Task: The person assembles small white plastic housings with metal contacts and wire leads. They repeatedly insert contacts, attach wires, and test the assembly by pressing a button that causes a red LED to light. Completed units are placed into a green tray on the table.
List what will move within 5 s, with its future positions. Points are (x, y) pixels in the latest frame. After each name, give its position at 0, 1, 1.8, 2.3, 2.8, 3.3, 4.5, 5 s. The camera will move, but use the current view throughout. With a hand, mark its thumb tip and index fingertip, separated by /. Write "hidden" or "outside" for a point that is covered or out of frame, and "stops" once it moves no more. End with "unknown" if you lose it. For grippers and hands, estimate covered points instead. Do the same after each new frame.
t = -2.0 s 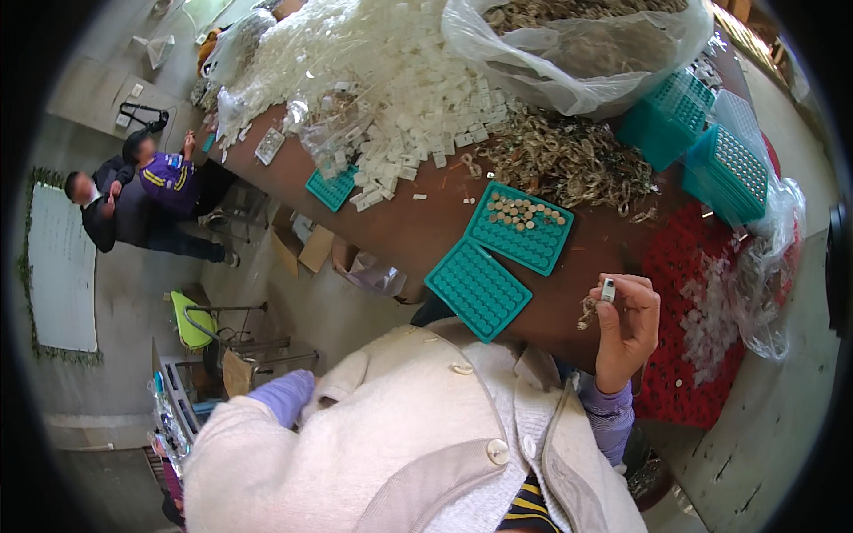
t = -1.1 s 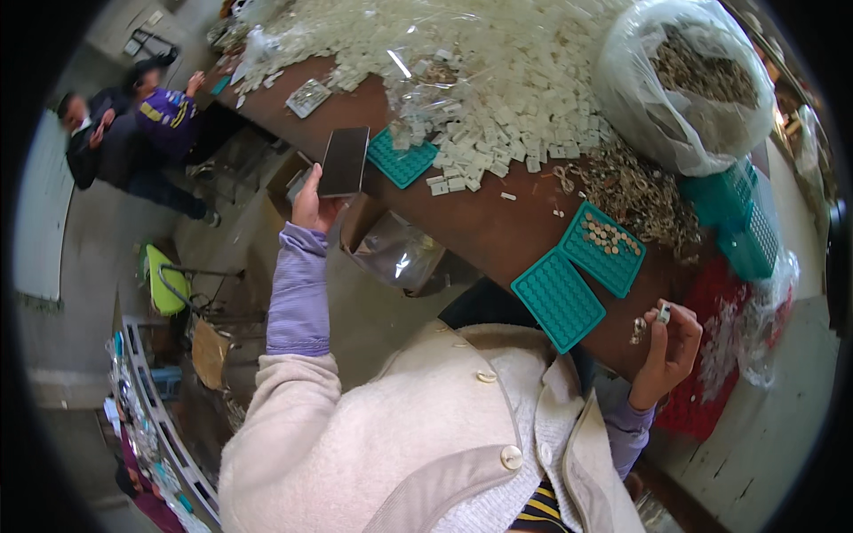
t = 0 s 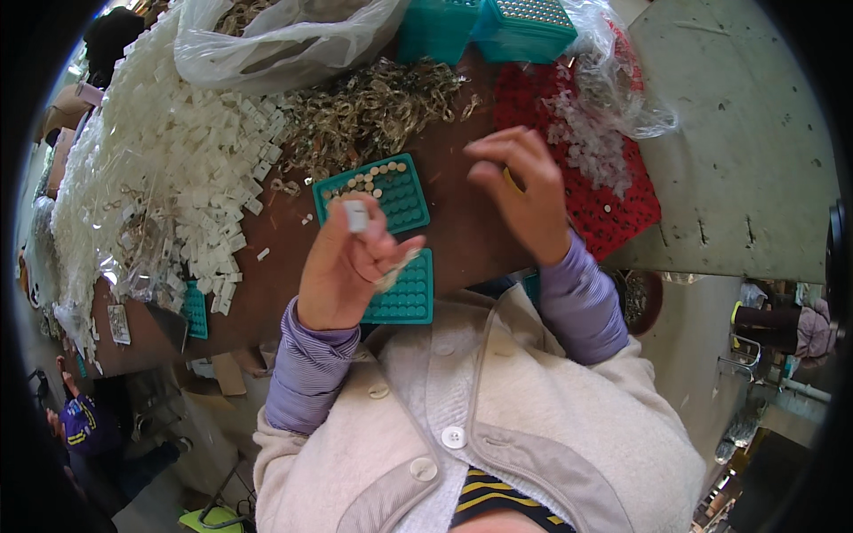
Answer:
assembled white LED unit with wire: (356, 216) (353, 260) (308, 263) (284, 265) (309, 273) (332, 276) (309, 272) (325, 273)
white plastic housing: hidden hidden hidden (304, 224) (345, 238) (380, 263) (327, 222) (330, 218)
coiled LED wire with contact: hidden (421, 232) (408, 225) (343, 284) (379, 238) (421, 314) (365, 262) (363, 258)
left hand: (332, 208)/(372, 205) (390, 252)/(387, 232) (272, 205)/(263, 201) (311, 243)/(300, 226) (340, 251)/(342, 230) (375, 282)/(366, 259) (332, 247)/(333, 229) (322, 242)/(331, 222)
right hand: (466, 177)/(474, 151) (429, 234)/(432, 242) (421, 223)/(424, 218) (364, 280)/(363, 276) (388, 243)/(389, 241) (401, 295)/(398, 287) (399, 196)/(392, 183) (384, 204)/(377, 197)

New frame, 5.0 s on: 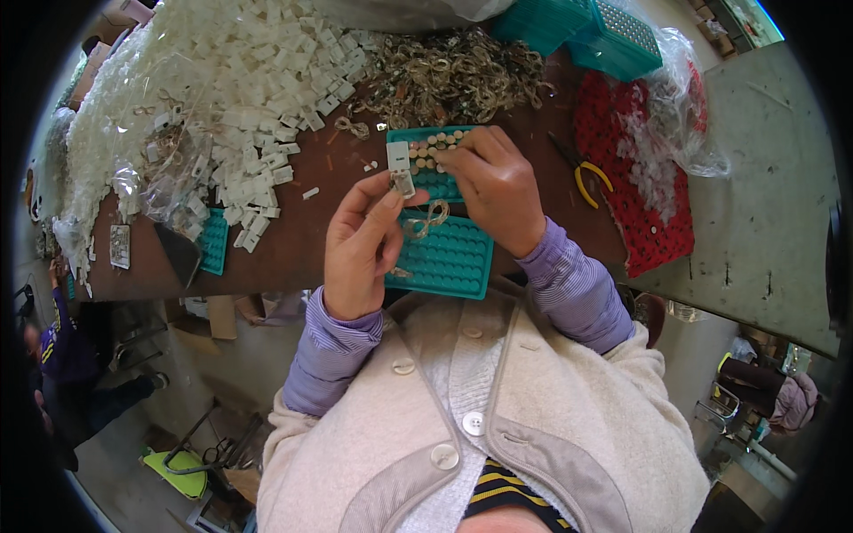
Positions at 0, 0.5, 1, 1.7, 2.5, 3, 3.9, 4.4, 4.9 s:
assembled white LED unit with wire: (386, 227) (407, 232) (417, 238) (386, 218) hidden hidden (515, 215) (483, 211) (451, 208)
white plastic housing: (401, 171) (453, 192) (470, 204) (425, 179) (468, 215) (519, 210) (559, 215) (517, 212) (500, 203)
coiled LED wire with contact: (426, 220) (459, 237) (476, 249) (437, 228) (470, 260) (501, 247) (557, 224) (535, 244) (491, 239)
button cell battery: (437, 156) (453, 206) (460, 213) (422, 190) (466, 216) hidden hidden hidden hidden
left hand: (388, 193)/(399, 175) (445, 224)/(442, 188) (466, 234)/(460, 201) (428, 206)/(424, 181) (457, 228)/(465, 207) (504, 208)/(507, 216) (560, 232)/(562, 202) (510, 219)/(523, 196) (489, 203)/(497, 197)
right hand: (456, 170)/(452, 162) (469, 214)/(478, 207) (476, 221)/(479, 211) (459, 185)/(462, 177) (490, 203)/(497, 197) (522, 229)/(547, 232) (570, 208)/(581, 187) (545, 216)/(558, 215) (516, 211)/(529, 207)

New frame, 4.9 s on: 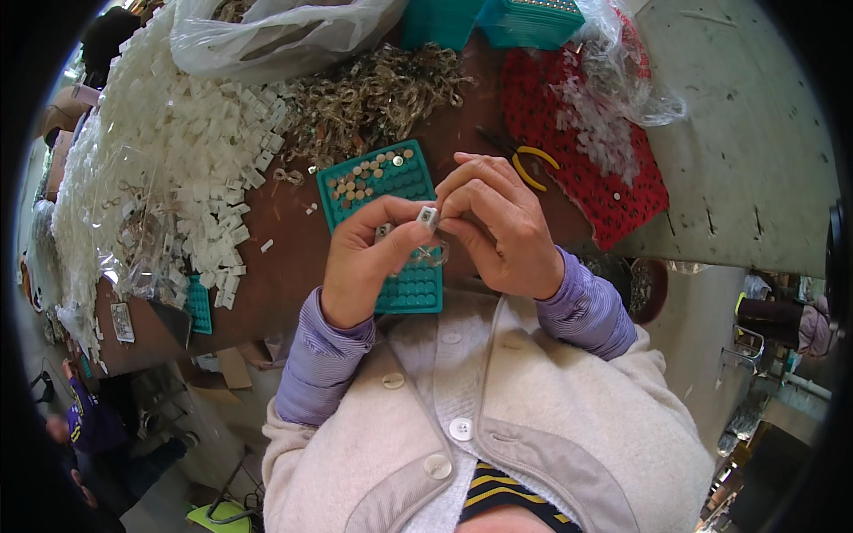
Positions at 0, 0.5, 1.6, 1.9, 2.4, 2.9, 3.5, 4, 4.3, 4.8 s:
assembled white LED unit with wire: (382, 233) (399, 216) (367, 229) (375, 241) (369, 245) (370, 261) hidden hidden hidden hidden
white plastic housing: (426, 217) (441, 198) (378, 236) (384, 251) (379, 250) (381, 265) (366, 246) (351, 257) (342, 264) (326, 276)
coiled LED wire with contact: (429, 253) (445, 236) hidden hidden hidden hidden hidden hidden hidden hidden
coiled LED wire with contact: hidden hidden (426, 210) (431, 226) (442, 215) (460, 266) (411, 218) (413, 222) (371, 243) (382, 257)
left hand: (416, 219)/(428, 210) (435, 206)/(443, 203) (420, 220)/(405, 200) (427, 247)/(418, 218) (418, 250)/(408, 233) (414, 262)/(416, 247) (388, 235)/(380, 213) (265, 169)/(259, 165) (314, 231)/(314, 225) (358, 252)/(345, 231)
right hand: (442, 222)/(452, 215) (452, 201)/(461, 195) (438, 214)/(454, 207) (437, 221)/(451, 222) (448, 236)/(472, 214) (457, 251)/(461, 235) (426, 214)/(423, 208) (422, 217)/(420, 215) (363, 225)/(362, 222) (380, 233)/(373, 237)

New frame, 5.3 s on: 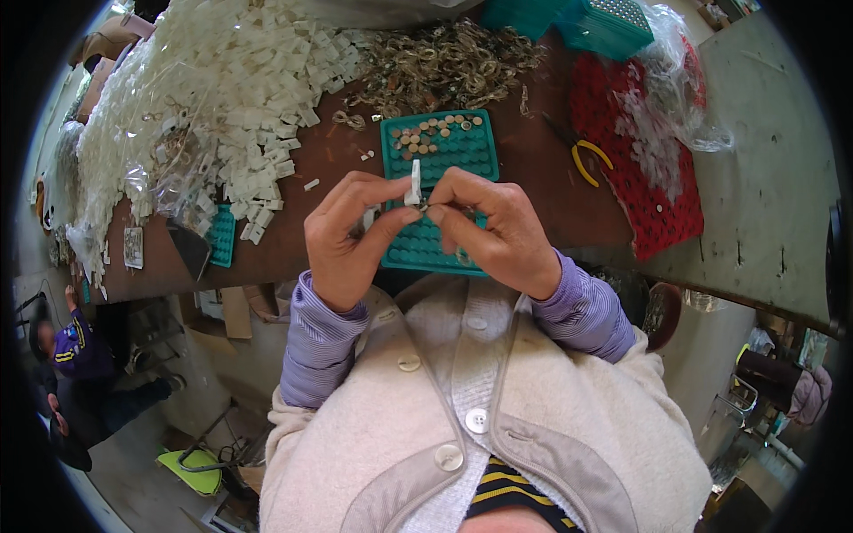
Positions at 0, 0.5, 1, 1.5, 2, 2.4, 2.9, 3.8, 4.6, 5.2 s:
white plastic housing: (414, 187) (447, 201) (421, 193) (371, 160) (394, 164) (434, 179) (422, 187) (414, 172) (457, 181) (506, 204)
coiled LED wire with contact: (461, 253) (460, 231) (458, 211) (406, 192) (415, 206) (444, 223) (434, 238) (436, 220) (478, 238) (508, 252)
button cell battery: hidden hidden hidden (413, 153) (411, 174) (429, 191) (415, 198) (413, 184) hidden hidden
left hand: (413, 215)/(405, 183) (444, 229)/(429, 209) (426, 207)/(426, 200) (360, 174)/(377, 165) (385, 188)/(393, 167) (437, 212)/(432, 179) (424, 213)/(429, 198) (422, 197)/(421, 177) (467, 204)/(466, 187) (502, 231)/(509, 211)
right hand: (438, 215)/(438, 221) (465, 231)/(473, 228) (458, 215)/(460, 209) (428, 152)/(422, 146) (428, 173)/(429, 168) (452, 196)/(451, 188) (435, 199)/(426, 187) (454, 168)/(450, 153) (494, 205)/(463, 187) (517, 202)/(514, 194)

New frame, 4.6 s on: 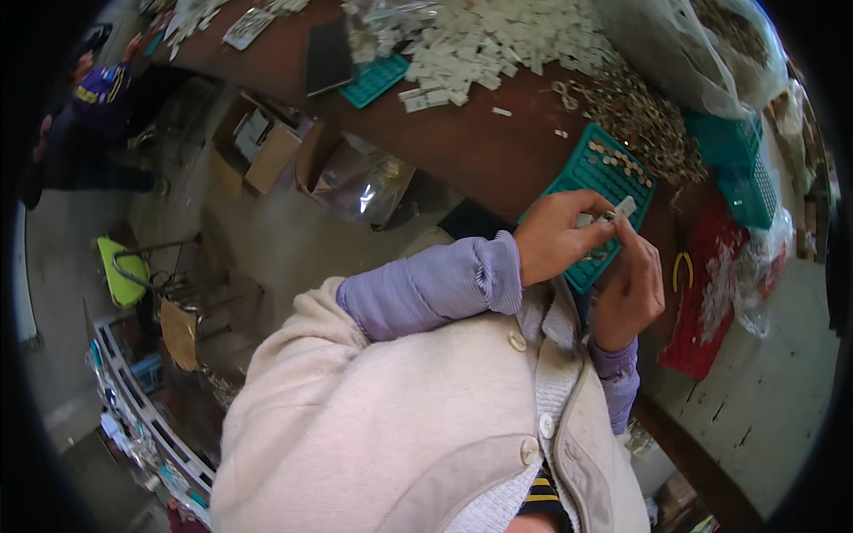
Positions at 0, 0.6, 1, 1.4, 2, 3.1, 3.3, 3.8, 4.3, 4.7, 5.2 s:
assembled white LED unit with wire: hidden hidden hidden hidden hidden (629, 248) (618, 245) (594, 217) (600, 214) (607, 193) (571, 198)
white plastic housing: hidden hidden hidden hidden hidden (636, 258) (628, 252) (606, 223) (609, 209) (607, 201) hidden
white plastic housing: (618, 212) (645, 256) (646, 257) (651, 229) (647, 262) (655, 273) (648, 260) (632, 238) (605, 191) (619, 195) (585, 201)
coiled LED wire with contact: (605, 263) (618, 289) (639, 269) (655, 252) (646, 296) (647, 294) (645, 287) (601, 262) (582, 207) hidden hidden
coiled LED wire with contact: (677, 197) (677, 197) (677, 197) (677, 197) (677, 197) (677, 197) (677, 197) (677, 197) (677, 197) (652, 235) (622, 228)
left hand: (612, 233)/(612, 220) (634, 271)/(636, 261) (641, 250)/(636, 257) (650, 230)/(654, 224) (647, 253)/(653, 254) (649, 281)/(658, 262) (641, 272)/(646, 258) (623, 239)/(626, 236) (602, 154)/(610, 198) (637, 217)/(647, 204) (611, 224)/(608, 216)
right hand: (629, 249)/(629, 221) (650, 260)/(658, 254) (636, 268)/(658, 280) (700, 289)/(703, 291) (710, 291)/(707, 290) (663, 278)/(676, 274) (655, 271)/(665, 273) (637, 260)/(646, 270) (664, 195)/(678, 199) (653, 226)/(653, 228) (622, 240)/(635, 239)

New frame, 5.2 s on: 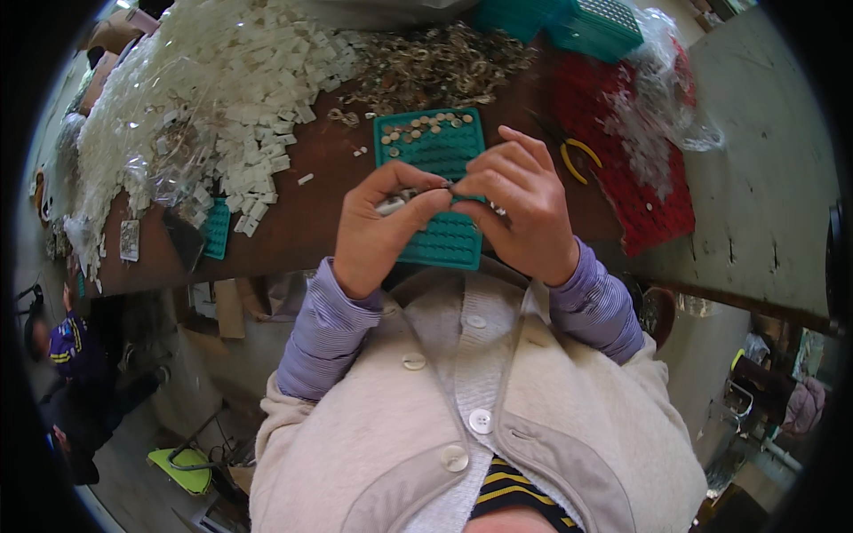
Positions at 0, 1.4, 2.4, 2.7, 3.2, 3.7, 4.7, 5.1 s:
assembled white LED unit with wire: (386, 208) (298, 183) (341, 205) (368, 225) (367, 226) (346, 224) (356, 216) (329, 206)
white plastic housing: (401, 199) hidden (356, 192) hidden hidden hidden hidden hidden
white plastic housing: hidden (341, 159) (386, 173) (403, 183) (405, 179) (350, 159) (391, 164) (353, 156)
white plastic housing: hidden (365, 126) (346, 144) stops
coiled LED wire with contact: (453, 191) (384, 136) (401, 195) (396, 197) (389, 201) (383, 204) (418, 222) (387, 204)
button cell battery: hidden hidden hidden hidden hidden (410, 147) (385, 179) (357, 169)
left hand: (439, 197)/(436, 189) (335, 154)/(322, 133) (393, 204)/(380, 189) (410, 212)/(396, 196) (407, 205)/(408, 196) (341, 171)/(357, 164) (395, 194)/(394, 176) (358, 178)/(362, 165)
right hand: (465, 198)/(472, 189) (385, 140)/(385, 142) (407, 204)/(414, 207) (430, 206)/(432, 206) (428, 212)/(427, 204) (416, 145)/(412, 139) (413, 180)/(399, 163) (393, 149)/(388, 144)

